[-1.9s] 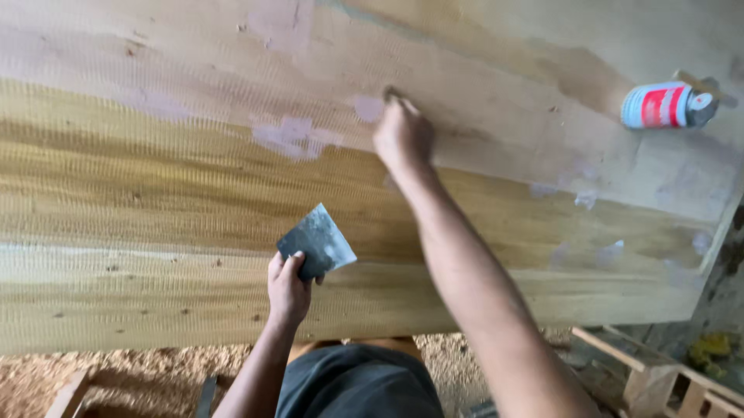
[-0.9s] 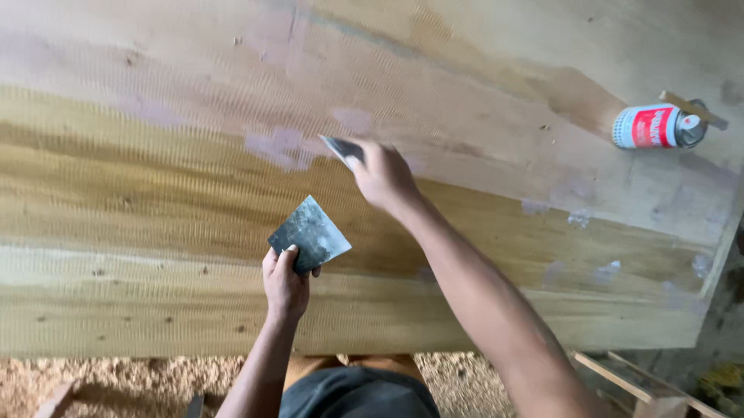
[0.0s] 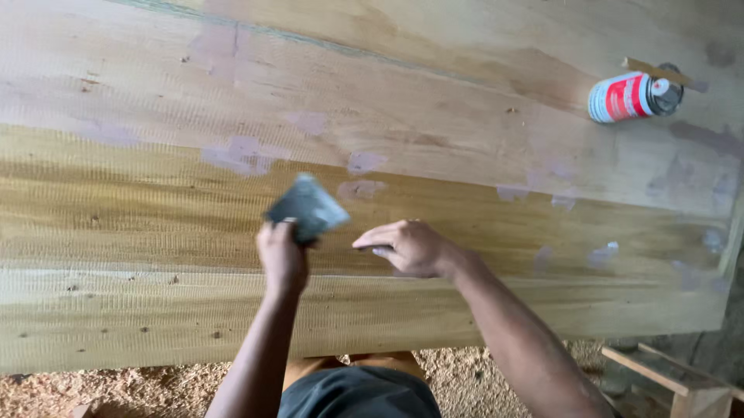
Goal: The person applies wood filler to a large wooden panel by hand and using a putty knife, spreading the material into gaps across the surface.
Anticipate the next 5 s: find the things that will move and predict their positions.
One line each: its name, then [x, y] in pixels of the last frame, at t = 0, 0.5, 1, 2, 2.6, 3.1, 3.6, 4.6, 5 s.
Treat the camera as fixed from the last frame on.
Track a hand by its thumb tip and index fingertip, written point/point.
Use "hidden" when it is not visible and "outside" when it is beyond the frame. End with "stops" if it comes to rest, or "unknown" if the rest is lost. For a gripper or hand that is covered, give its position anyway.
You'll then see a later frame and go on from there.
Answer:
square metal putty scraper: [306, 209] [268, 259] [292, 256] [311, 255] [317, 237] [342, 202] [358, 215] [313, 247] [310, 250]
square metal putty scraper: [374, 246] [326, 128] [315, 128] [365, 109] [360, 115] [385, 189] [388, 232] [380, 160] [367, 112]
left hand: [290, 222]/[295, 213] [256, 269]/[262, 267] [277, 268]/[283, 263] [297, 265]/[303, 263] [301, 247]/[306, 244] [326, 211]/[334, 209] [345, 221]/[350, 217] [299, 257]/[308, 257] [296, 260]/[305, 260]
right hand: [380, 240]/[353, 240] [332, 137]/[330, 117] [332, 131]/[326, 125] [382, 115]/[368, 105] [362, 137]/[364, 127] [392, 200]/[385, 184] [404, 235]/[387, 228] [397, 168]/[385, 150] [365, 136]/[359, 121]

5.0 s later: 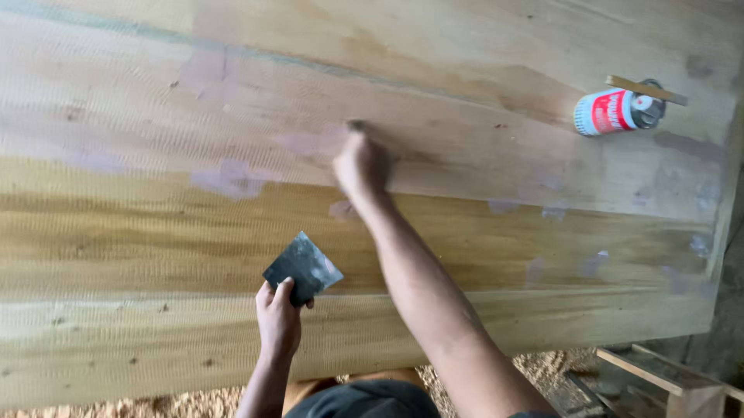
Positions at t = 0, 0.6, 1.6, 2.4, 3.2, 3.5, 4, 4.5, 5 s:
square metal putty scraper: [302, 268] [310, 273] [332, 246] [409, 320] [312, 326] [350, 299] [371, 338] [120, 384] outside
square metal putty scraper: [356, 128] [382, 174] [401, 268] [465, 325] [358, 302] [415, 341] [415, 351] [235, 334] [155, 306]
left hand: [288, 279]/[297, 279] [297, 283]/[304, 280] [313, 258]/[321, 252] [397, 311]/[400, 319] [292, 344]/[293, 342] [333, 312]/[333, 313] [356, 340]/[368, 334] [111, 400]/[123, 389] outside
right hand: [355, 152]/[348, 137] [397, 173]/[385, 169] [399, 273]/[387, 254] [480, 323]/[458, 305] [363, 300]/[368, 299] [421, 347]/[414, 328] [419, 353]/[401, 348] [241, 338]/[230, 325] [172, 319]/[165, 300]

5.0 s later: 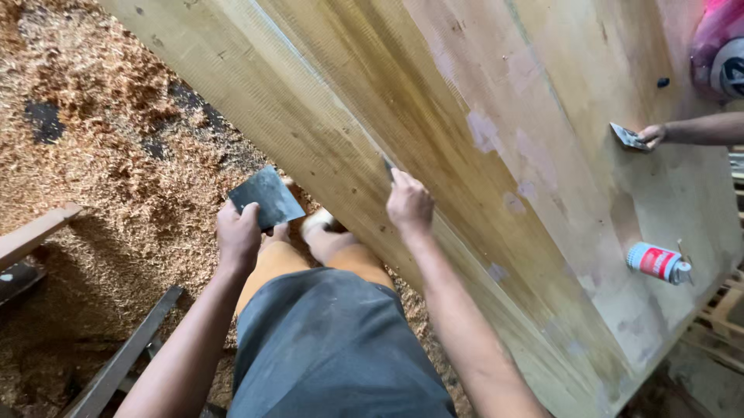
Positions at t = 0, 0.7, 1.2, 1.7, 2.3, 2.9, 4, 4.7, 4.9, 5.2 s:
square metal putty scraper: [266, 199] [342, 158] [349, 156] [247, 92] [209, 109] [221, 116] [260, 105] [99, 84] [94, 115] [88, 118]
square metal putty scraper: [388, 168] [420, 168] [590, 94] [369, 163] [341, 126] [339, 122] [313, 165] [224, 11] outside [179, 8]
left hand: [254, 205]/[260, 203] [331, 158]/[337, 164] [337, 157]/[343, 160] [232, 97]/[242, 96] [195, 111]/[206, 112] [207, 113]/[218, 116] [243, 103]/[253, 111] [83, 91]/[98, 89] [78, 122]/[88, 116] [74, 123]/[89, 120]
right hand: [396, 185]/[395, 170] [428, 163]/[425, 154] [604, 99]/[598, 92] [371, 163]/[371, 165] [352, 139]/[348, 126] [340, 141]/[345, 125] [313, 177]/[310, 170] [228, 18]/[229, 8] [211, 0]/outside [200, 21]/outside

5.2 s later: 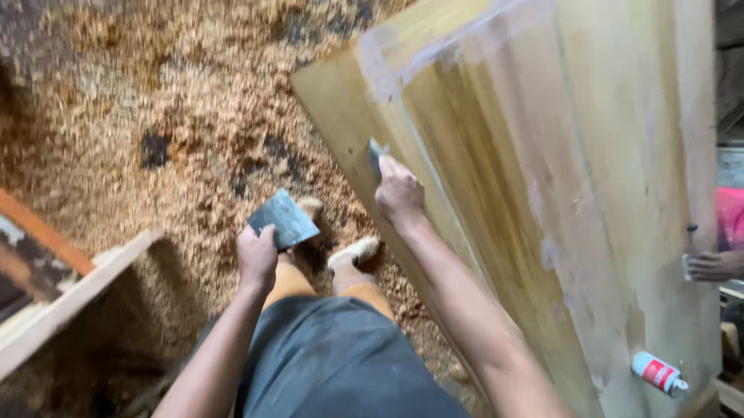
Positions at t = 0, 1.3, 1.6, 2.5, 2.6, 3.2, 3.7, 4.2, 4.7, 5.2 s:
square metal putty scraper: [282, 219] [288, 202] [271, 212] [314, 194] [339, 191] [363, 178] [344, 207] [394, 228] [464, 312] outside
square metal putty scraper: [377, 158] hidden [354, 181] [346, 244] [388, 231] [458, 266] [446, 268] [448, 271] [465, 378] outside
left hand: [273, 222]/[282, 220] [278, 207]/[287, 202] [260, 219]/[269, 211] [298, 200]/[298, 200] [322, 200]/[326, 199] [348, 177]/[352, 173] [330, 224]/[335, 206] [387, 221]/[392, 219] [462, 297]/[461, 298] outside
right hand: [392, 171]/[383, 150] [392, 153]/[376, 136] [354, 194]/[354, 170] [362, 248]/[351, 233] [389, 246]/[383, 225] [461, 277]/[455, 262] [456, 284]/[454, 267] [445, 282]/[439, 286] [467, 392]/[467, 383] outside

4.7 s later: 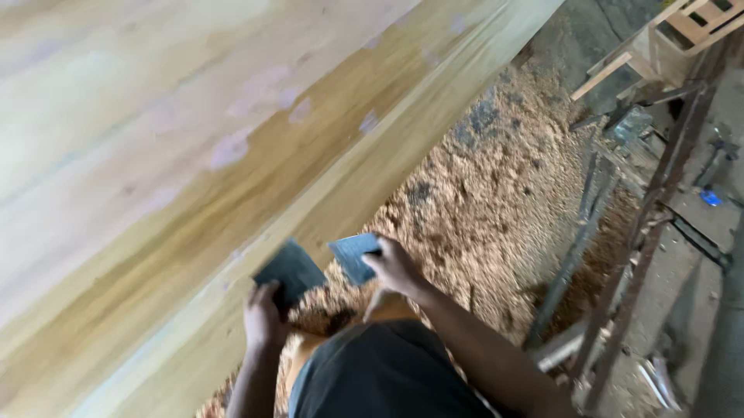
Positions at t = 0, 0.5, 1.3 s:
square metal putty scraper: [289, 273] [418, 205] [498, 188]
square metal putty scraper: [356, 257] [482, 233] [532, 215]
left hand: [271, 285]/[273, 284] [403, 204]/[408, 202] [495, 178]/[494, 184]
right hand: [367, 255]/[364, 247] [486, 222]/[480, 217] [535, 208]/[534, 208]

